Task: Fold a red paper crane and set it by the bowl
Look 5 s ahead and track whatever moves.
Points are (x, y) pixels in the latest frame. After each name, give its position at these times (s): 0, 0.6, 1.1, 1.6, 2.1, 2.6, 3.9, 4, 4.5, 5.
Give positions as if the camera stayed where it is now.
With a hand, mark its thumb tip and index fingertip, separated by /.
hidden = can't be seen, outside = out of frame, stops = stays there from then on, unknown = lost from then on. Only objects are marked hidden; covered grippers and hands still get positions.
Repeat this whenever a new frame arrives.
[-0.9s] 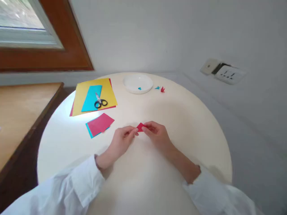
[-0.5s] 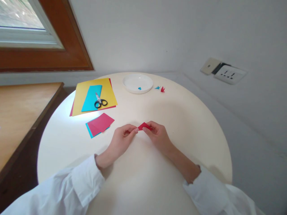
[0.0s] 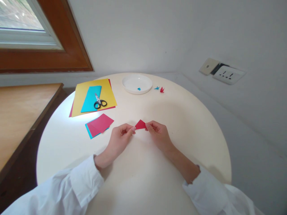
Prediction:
red folded origami paper: (140, 125) (141, 126) (141, 126) (141, 128) (142, 129) (143, 129) (144, 129) stops
left hand: (136, 127)/(135, 134) (136, 128)/(133, 135) (140, 132)/(137, 122) (136, 127)/(136, 129) (136, 129)/(136, 131) (136, 130)/(137, 131) (138, 132)/(138, 132) (139, 132)/(137, 133) (138, 132)/(137, 133) (141, 131)/(135, 131)
right hand: (146, 123)/(145, 130) (145, 124)/(149, 134) (145, 124)/(150, 134) (145, 123)/(152, 133) (138, 131)/(142, 122) (143, 131)/(139, 128) (142, 130)/(141, 132) stops

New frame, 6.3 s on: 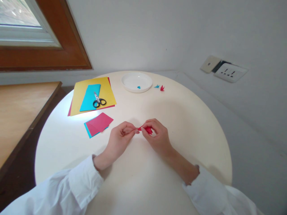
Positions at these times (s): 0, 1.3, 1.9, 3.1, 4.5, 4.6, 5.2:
red folded origami paper: (145, 129) (143, 128) (142, 129) (137, 128) (134, 131) stops
right hand: (144, 128)/(143, 131) (142, 129)/(140, 130) (141, 130)/(140, 132) (139, 129)/(137, 127) (140, 130)/(141, 130) stops

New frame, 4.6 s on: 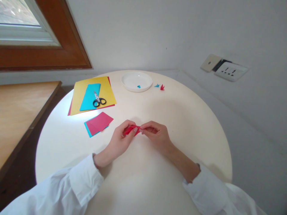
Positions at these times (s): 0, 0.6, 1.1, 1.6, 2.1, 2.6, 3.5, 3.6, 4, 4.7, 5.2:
left hand: (138, 128)/(137, 129) (137, 129)/(136, 130) (138, 128)/(134, 130) (138, 127)/(131, 127) (138, 128)/(133, 128) (136, 128)/(133, 128) (134, 127)/(131, 127) stops

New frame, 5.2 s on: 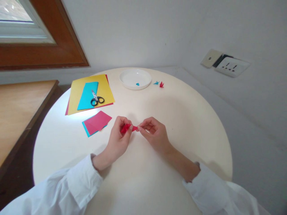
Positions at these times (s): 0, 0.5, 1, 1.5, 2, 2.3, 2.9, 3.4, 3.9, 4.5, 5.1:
red folded origami paper: (129, 127) (129, 127) (130, 129) (131, 126) (135, 123) (137, 123) (139, 123) stops
left hand: (132, 125)/(128, 126) (132, 125)/(128, 126) (135, 128)/(132, 127) (133, 125)/(132, 122) (133, 126)/(134, 127) (134, 127)/(135, 128) (136, 127)/(132, 126) (141, 128)/(134, 125) (141, 128)/(135, 126) stops

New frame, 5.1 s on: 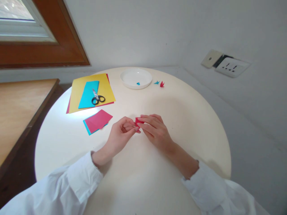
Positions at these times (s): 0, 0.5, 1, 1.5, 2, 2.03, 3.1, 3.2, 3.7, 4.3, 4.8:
left hand: (142, 127)/(135, 126) (134, 129)/(136, 126) (135, 128)/(137, 128) (135, 128)/(136, 128) (135, 127)/(136, 128) (135, 127)/(136, 128) (134, 126)/(132, 126) (134, 127)/(133, 127) (139, 129)/(137, 123) (136, 128)/(139, 125) (132, 125)/(135, 125)
right hand: (141, 126)/(137, 126) (144, 123)/(140, 120) (141, 124)/(140, 126) (140, 125)/(140, 128) (139, 126)/(139, 128) (139, 126)/(139, 128) (143, 122)/(141, 122) (143, 122)/(141, 122) (142, 122)/(142, 121) (140, 124)/(140, 122) (139, 126)/(140, 118)

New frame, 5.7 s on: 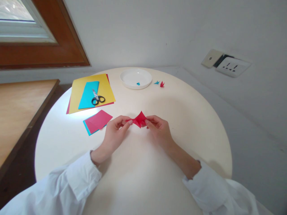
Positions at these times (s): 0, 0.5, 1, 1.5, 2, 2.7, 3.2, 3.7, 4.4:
red folded origami paper: (140, 120) (142, 126) (144, 126) stops
left hand: (132, 121)/(133, 122) (134, 126)/(137, 126) (138, 126)/(138, 127) (136, 124)/(136, 125) (136, 125)/(134, 127) (135, 124)/(133, 127) (137, 126)/(136, 126) (137, 125)/(134, 129) (140, 127)/(137, 128)
right hand: (145, 120)/(143, 120) (138, 128)/(141, 123) (139, 128)/(142, 126) (140, 125)/(144, 125) (141, 124)/(144, 125) (139, 125)/(143, 126) (139, 125)/(143, 126) (139, 126)/(142, 126) (141, 128)/(142, 127)

